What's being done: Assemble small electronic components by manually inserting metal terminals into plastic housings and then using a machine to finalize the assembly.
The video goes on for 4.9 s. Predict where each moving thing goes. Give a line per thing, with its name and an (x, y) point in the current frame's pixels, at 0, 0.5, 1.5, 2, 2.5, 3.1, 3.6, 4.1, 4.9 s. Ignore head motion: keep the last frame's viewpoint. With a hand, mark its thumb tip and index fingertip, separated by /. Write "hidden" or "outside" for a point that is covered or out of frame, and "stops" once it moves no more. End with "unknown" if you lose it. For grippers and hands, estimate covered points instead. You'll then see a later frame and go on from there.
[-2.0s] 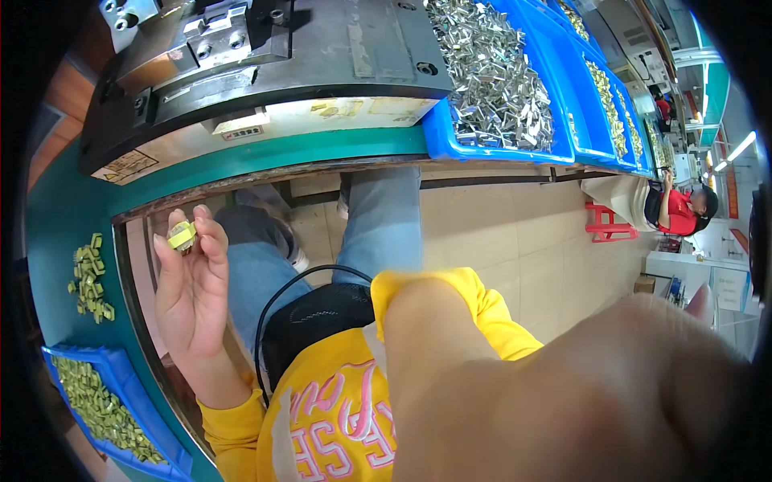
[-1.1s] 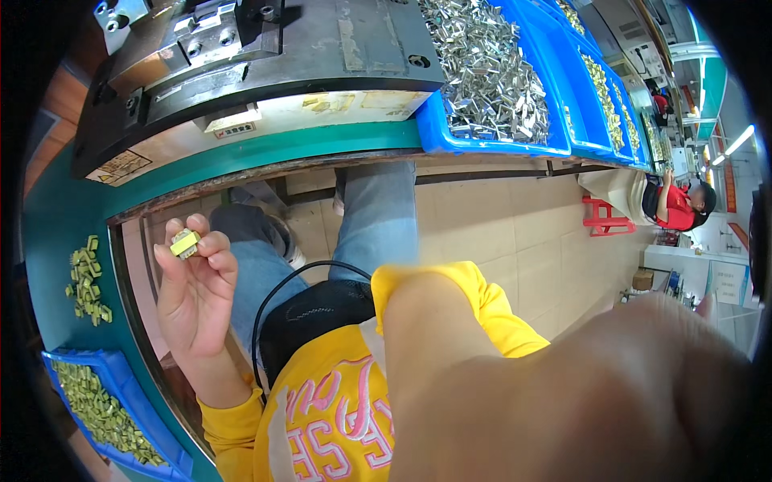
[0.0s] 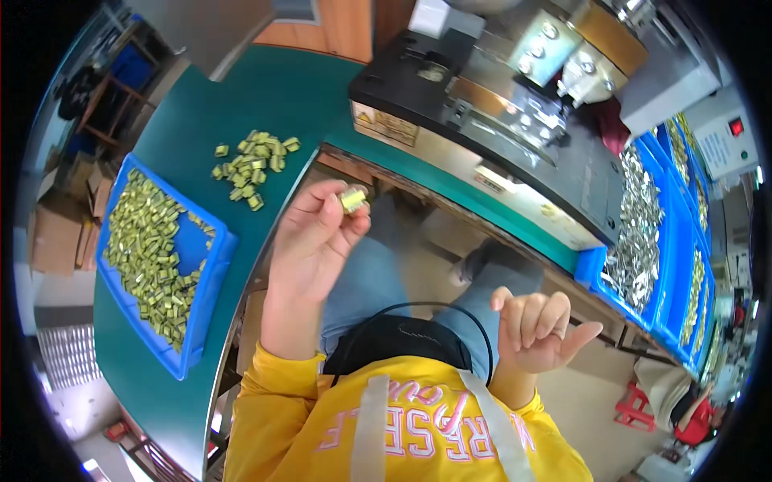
small yellow-taped transformer: (352, 200) (228, 162) hidden hidden hidden hidden hidden hidden hidden
small yellow-taped transformer: hidden hidden hidden (160, 235) (435, 239) (464, 259) (459, 257) (280, 165) hidden
left hand: (327, 199)/(342, 184) (230, 168)/(221, 156) (181, 247)/(167, 238) (167, 236)/(159, 228) (404, 218)/(439, 237) (445, 244)/(476, 253) (439, 242)/(465, 252) (279, 172)/(278, 159) (185, 260)/(173, 254)
right hand: (605, 325)/(548, 336) (584, 311)/(537, 328) (579, 308)/(541, 328) (578, 312)/(538, 332) (480, 299)/(496, 286) (482, 268)/(487, 261) (484, 263)/(477, 256) (465, 270)/(467, 263) (449, 274)/(453, 269)

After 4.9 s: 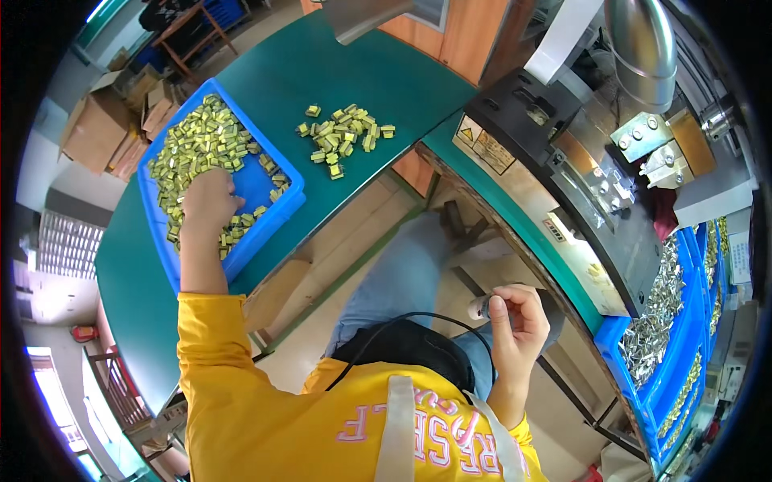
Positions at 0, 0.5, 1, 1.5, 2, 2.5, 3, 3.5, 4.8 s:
small yellow-taped transformer: hidden (380, 199) (460, 240) (471, 257) (507, 298) (507, 304) (496, 310) (491, 303) (487, 296)
left hand: (232, 201)/(222, 190) (358, 181)/(389, 173) (443, 214)/(469, 224) (452, 235)/(472, 243) (492, 283)/(507, 285) (493, 284)/(507, 281) (493, 299)/(499, 281) (487, 290)/(495, 282) (480, 277)/(495, 283)
right hand: (494, 299)/(499, 295) (486, 304)/(491, 298) (489, 307)/(495, 301) (494, 308)/(506, 299) (498, 310)/(516, 306) (505, 314)/(514, 313) (508, 316)/(517, 312) (601, 322)/(607, 317) (647, 335)/(651, 325)

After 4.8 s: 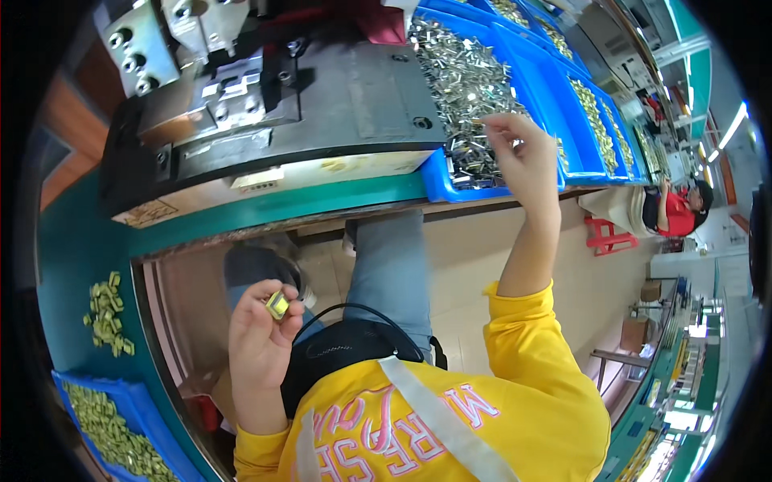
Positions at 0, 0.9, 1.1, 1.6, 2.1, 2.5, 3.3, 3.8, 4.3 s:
small yellow-taped transformer: (277, 305) (281, 307) (281, 305) (282, 304) (291, 297) (294, 287) (302, 285) (300, 290) (304, 293)
U-shaped metal bracket: hidden hidden (486, 147) (489, 172) (382, 239) (358, 258) (320, 282) (315, 289) (321, 293)
left hand: (251, 305)/(274, 285) (260, 305)/(276, 289) (261, 304)/(276, 287) (262, 301)/(275, 284) (267, 295)/(287, 273) (270, 291)/(289, 269) (288, 296)/(287, 268) (291, 300)/(286, 275) (291, 301)/(281, 278)
right hand: (493, 132)/(488, 120) (487, 143)/(481, 131) (491, 150)/(486, 138) (498, 174)/(483, 147) (378, 265)/(419, 228) (359, 282)/(398, 247) (324, 298)/(348, 266) (319, 304)/(335, 279) (324, 309)/(348, 282)

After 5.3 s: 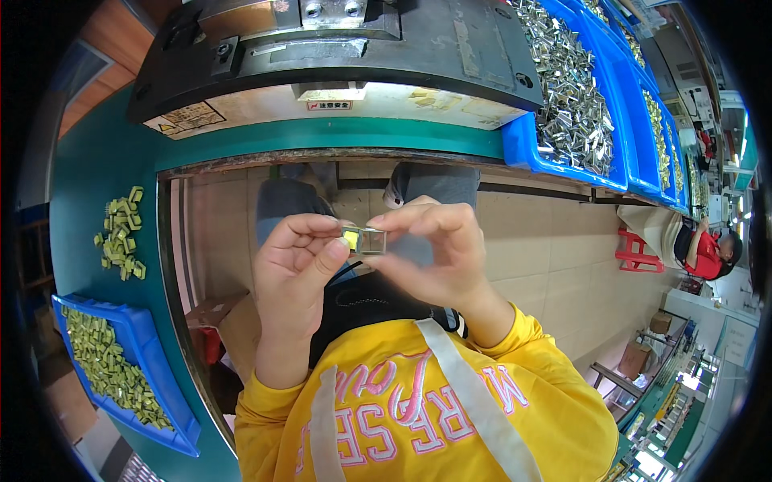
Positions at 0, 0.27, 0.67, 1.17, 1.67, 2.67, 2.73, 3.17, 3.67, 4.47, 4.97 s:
U-shaped metal bracket: (374, 241) (372, 242) (369, 242) (376, 242) (375, 243) (377, 247) (377, 246) (371, 246) (372, 246) (375, 242) (356, 238)
left hand: (339, 246)/(330, 221) (339, 246)/(330, 223) (341, 245)/(333, 225) (350, 246)/(337, 220) (349, 247)/(333, 220) (338, 249)/(322, 222) (339, 249)/(323, 222) (341, 250)/(326, 225) (346, 249)/(331, 225) (357, 249)/(338, 217) (354, 245)/(323, 199)
right hand: (375, 263)/(415, 231) (375, 264)/(407, 229) (369, 260)/(399, 228) (365, 256)/(371, 220) (366, 257)/(371, 223) (368, 263)/(372, 226) (367, 264)/(372, 225) (363, 266)/(365, 223) (360, 263)/(363, 223) (366, 255)/(369, 219) (369, 255)/(360, 211)

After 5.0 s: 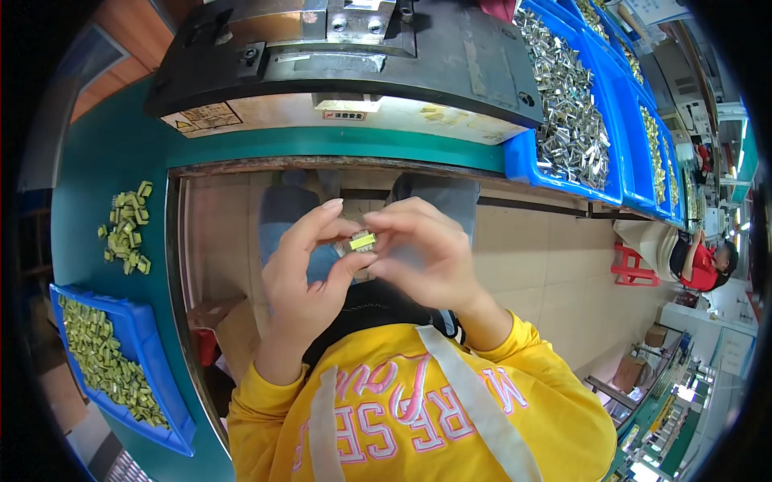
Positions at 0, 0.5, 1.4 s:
small yellow-taped transformer: (362, 242) (360, 238) (362, 17)
left hand: (362, 249)/(336, 203) (349, 249)/(315, 197) (332, 245)/(312, 210)
right hand: (376, 260)/(371, 217) (366, 254)/(362, 216) (378, 17)/(386, 7)

